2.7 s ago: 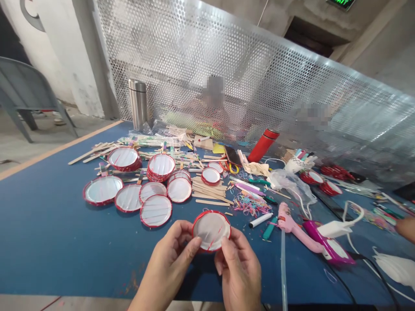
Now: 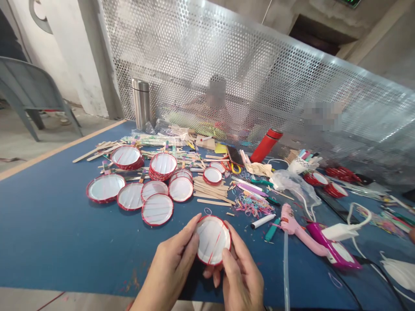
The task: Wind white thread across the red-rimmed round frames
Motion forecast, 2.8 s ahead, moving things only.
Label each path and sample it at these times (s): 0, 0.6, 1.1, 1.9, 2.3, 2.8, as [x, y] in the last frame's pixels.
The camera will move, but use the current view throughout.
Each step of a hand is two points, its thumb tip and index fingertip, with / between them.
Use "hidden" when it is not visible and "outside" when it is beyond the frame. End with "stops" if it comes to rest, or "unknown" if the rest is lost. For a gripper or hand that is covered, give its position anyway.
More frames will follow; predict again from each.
red-rimmed round frame with white thread: [212, 240] [219, 234] [219, 237] stops
left hand: [199, 235]/[202, 216] [207, 254]/[208, 216] [199, 254]/[209, 219] [206, 259]/[208, 218] [202, 257]/[207, 217] [198, 257]/[207, 218]
right hand: [226, 245]/[223, 224] [232, 242]/[233, 223] stops

